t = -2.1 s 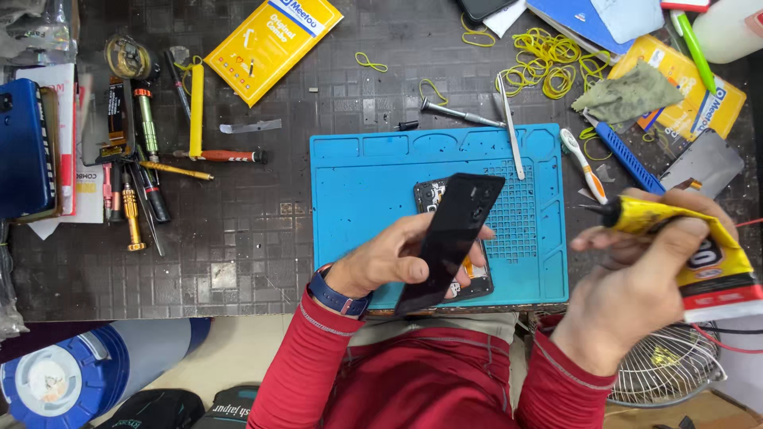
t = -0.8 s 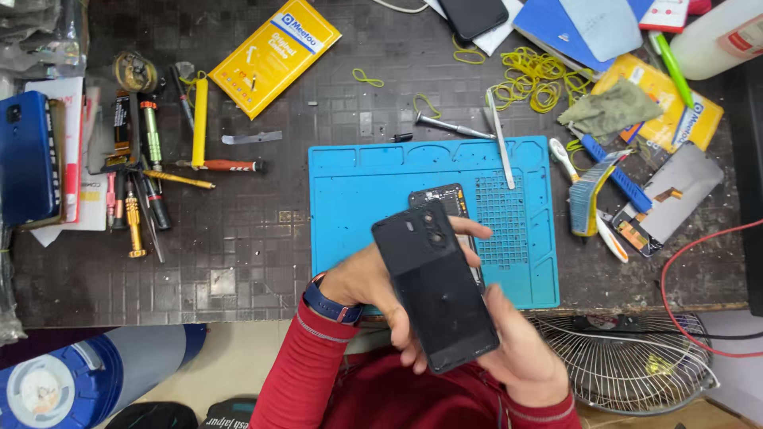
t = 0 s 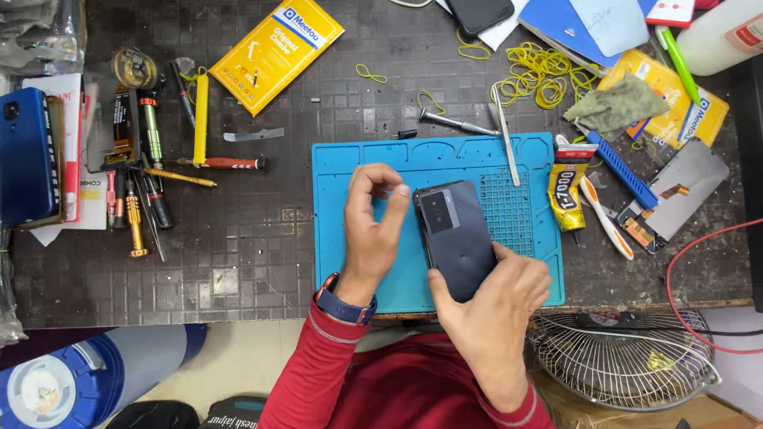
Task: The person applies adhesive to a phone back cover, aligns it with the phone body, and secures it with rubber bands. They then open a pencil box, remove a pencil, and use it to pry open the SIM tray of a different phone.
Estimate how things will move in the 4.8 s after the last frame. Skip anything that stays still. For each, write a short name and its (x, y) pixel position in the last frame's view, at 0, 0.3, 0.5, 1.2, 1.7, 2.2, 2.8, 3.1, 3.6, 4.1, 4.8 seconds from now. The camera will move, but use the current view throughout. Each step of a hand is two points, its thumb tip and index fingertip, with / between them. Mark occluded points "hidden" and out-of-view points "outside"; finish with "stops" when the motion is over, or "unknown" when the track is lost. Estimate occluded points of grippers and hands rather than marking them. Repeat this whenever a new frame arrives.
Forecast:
yellow T-7000 glue tube: (568, 191) (568, 191) (568, 191) (568, 191) (564, 185) (437, 244) (375, 261) (394, 231) (434, 260) stops
small black glue cap: (408, 133) (408, 133) (408, 133) (408, 133) (408, 133) (408, 133) (453, 144) (481, 150) (485, 235) (473, 243) (477, 252)
white and orange toothbrush: (596, 205) (596, 205) (596, 205) (596, 205) (580, 186) (590, 194) stops
left hand: (405, 189)/(397, 184) (420, 198)/(410, 189) (421, 198)/(412, 189) (422, 204)/(415, 193) (453, 229)/(430, 188) (454, 266)/(443, 246) (397, 265)/(415, 280) (432, 236)/(440, 198) (440, 279)/(464, 248) (448, 284)/(457, 254) (453, 287)/(461, 249)
right hand: (435, 274)/(499, 246) (424, 275)/(491, 239) (422, 273)/(489, 238) (494, 241)/(575, 218) (550, 227)/(591, 212) (484, 171)/(470, 165) (403, 140)/(412, 124) (465, 151)/(482, 138) (487, 235)/(485, 207) (476, 246)/(474, 218) (480, 247)/(475, 227)

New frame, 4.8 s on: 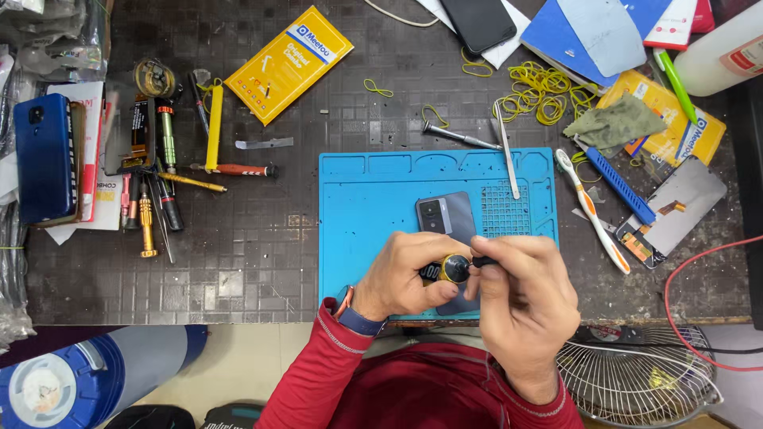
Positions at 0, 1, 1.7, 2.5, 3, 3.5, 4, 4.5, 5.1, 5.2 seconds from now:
dark phone back cover: (448, 226) (448, 226) (452, 253) (444, 255) (449, 269) (456, 279) (454, 270) (457, 271) (459, 273) (452, 280)
phone with cracked screen: (448, 226) (448, 226) (452, 253) (444, 255) (449, 269) (456, 279) (454, 270) (457, 271) (459, 273) (452, 277)
yellow T-7000 glue tube: (447, 269) (437, 260) (242, 189) (252, 195) stops
small black glue cap: (484, 261) (475, 261) (179, 189) (192, 202) stops
left hand: (460, 295)/(467, 260) (463, 278)/(448, 240) (255, 193)/(202, 181) (435, 214)/(429, 195) (426, 242)/(423, 223) (454, 275)/(426, 234) (435, 263)/(405, 231) (434, 264)/(398, 232) (435, 267)/(396, 232) (434, 276)/(397, 212)
right hand: (487, 257)/(482, 238) (474, 267)/(487, 236) (437, 298)/(492, 246) (431, 299)/(479, 253) (467, 278)/(475, 275) (472, 287)/(485, 286) (491, 289)/(494, 270) (491, 292)/(503, 286) (479, 305)/(501, 276) (476, 297)/(501, 289)

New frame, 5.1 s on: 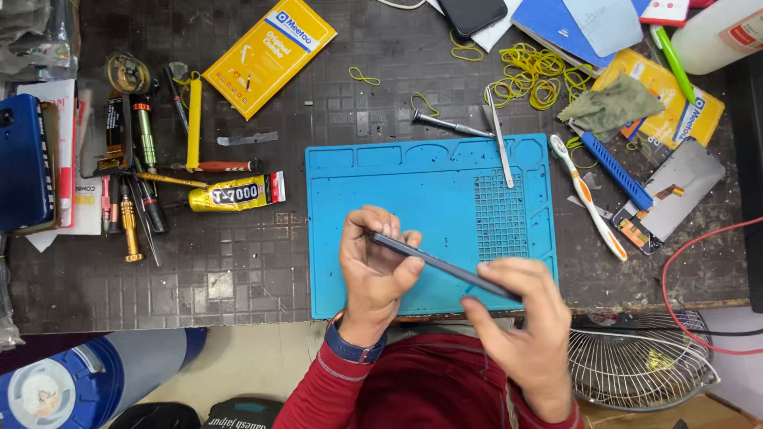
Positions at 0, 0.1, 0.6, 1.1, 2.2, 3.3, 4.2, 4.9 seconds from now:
phone with cracked screen: (446, 267) (439, 273) (441, 263) (425, 267) (423, 249) stops
yellow rubber band: (423, 102) (423, 102) (423, 102) (423, 102) (423, 102) hidden (434, 171) (447, 175)
left hand: (421, 262)/(381, 227) (420, 272)/(380, 207) (428, 238)/(450, 204) (416, 239)/(451, 212) (426, 214)/(450, 203) (422, 209)/(446, 198) (428, 217)/(451, 202) (430, 220)/(454, 202)
right hand: (468, 299)/(490, 269) (465, 290)/(489, 283) (448, 305)/(440, 313) (472, 315)/(493, 275) (529, 163)/(534, 138) (408, 95)/(403, 85) (449, 164)/(439, 169) (551, 127)/(558, 118)

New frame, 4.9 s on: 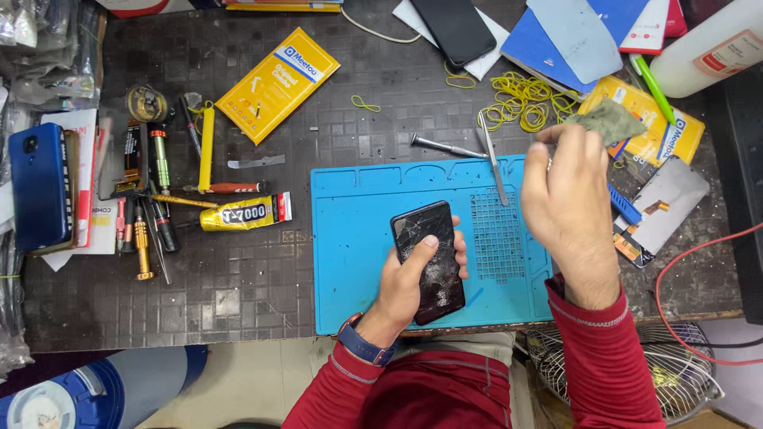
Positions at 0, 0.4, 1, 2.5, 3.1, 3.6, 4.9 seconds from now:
dark phone back cover: hidden hidden hidden hidden (428, 251) (432, 284) hidden
phone with cracked screen: (429, 262) (431, 262) (429, 262) (404, 245) (428, 251) (432, 284) (413, 273)
yellow rubber band: (449, 193) (457, 195) (448, 186) (410, 239) (430, 248) (459, 261) (423, 275)
left hand: (434, 235)/(455, 220) (434, 235)/(456, 221) (432, 235)/(453, 232) (380, 231)/(412, 214) (374, 233)/(422, 214) (432, 251)/(417, 231) (361, 236)/(407, 211)
right hand: (542, 149)/(547, 141) (467, 188)/(456, 168) (458, 192)/(464, 175) (401, 323)/(404, 271) (449, 302)/(451, 263) (461, 275)/(467, 270) (417, 327)/(432, 308)

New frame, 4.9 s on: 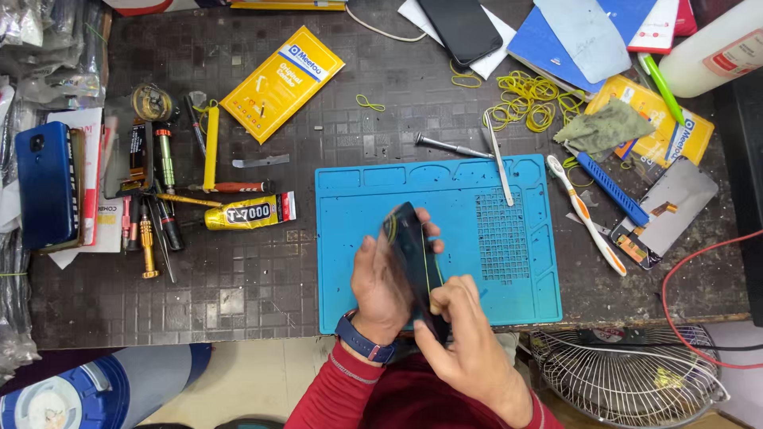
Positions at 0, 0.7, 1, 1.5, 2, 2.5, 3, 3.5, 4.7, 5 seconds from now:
phone with cracked screen: (416, 272) (407, 271) (409, 263) (435, 274) (434, 264) (398, 256) (393, 251) (409, 258) (433, 272) (441, 277)
yellow rubber band: (426, 274) (443, 326) (439, 280) (442, 242) (444, 233) (413, 264) (407, 263) (418, 272) (435, 249) (442, 258)
yellow rubber band: (578, 174) (578, 174) (578, 174) (578, 174) (578, 174) (578, 174) (578, 174) (578, 174) (606, 180) (460, 196)
left hand: (364, 235)/(410, 210) (402, 241)/(378, 213) (412, 234)/(383, 215) (440, 255)/(459, 225) (441, 247)/(452, 215) (391, 234)/(389, 200) (378, 228)/(377, 199) (391, 233)/(406, 201) (391, 219)/(461, 220) (406, 223)/(469, 230)
right hand: (420, 326)/(435, 308) (436, 360)/(471, 383) (437, 303)/(453, 315) (474, 295)/(487, 292) (506, 288)/(510, 268) (412, 350)/(415, 314) (400, 374)/(414, 316) (468, 340)/(472, 306) (604, 178)/(613, 169) (479, 212)/(478, 197)

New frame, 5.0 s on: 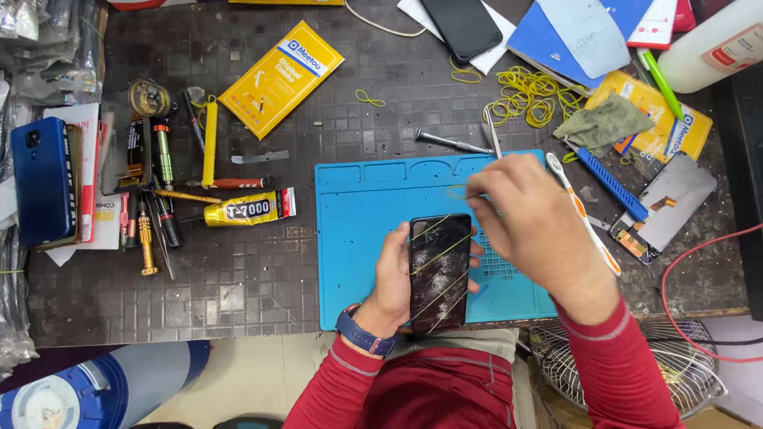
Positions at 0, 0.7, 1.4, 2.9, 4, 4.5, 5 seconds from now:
dark phone back cover: hidden hidden hidden hidden hidden (428, 246) (401, 266)
phone with cracked screen: (439, 273) (436, 280) (415, 257) (410, 256) (426, 269) (426, 246) (398, 266)
yellow rubber band: (440, 254) (435, 295) (420, 276) (417, 273) (428, 284) (421, 234) (386, 224)
yellow rubber band: (459, 192) (412, 221) (484, 261) (443, 258) (429, 257) (422, 252) (440, 290)
left hand: (404, 220)/(467, 226) (404, 215)/(459, 233) (356, 210)/(421, 200) (347, 214)/(407, 199) (353, 215)/(416, 205) (451, 267)/(428, 196) (397, 246)/(415, 194)
right hand: (478, 208)/(476, 192) (435, 237)/(413, 221) (601, 318)/(602, 317) (490, 289)/(512, 294) (441, 321)/(474, 324) (415, 319)/(439, 319) (458, 330)/(488, 321)

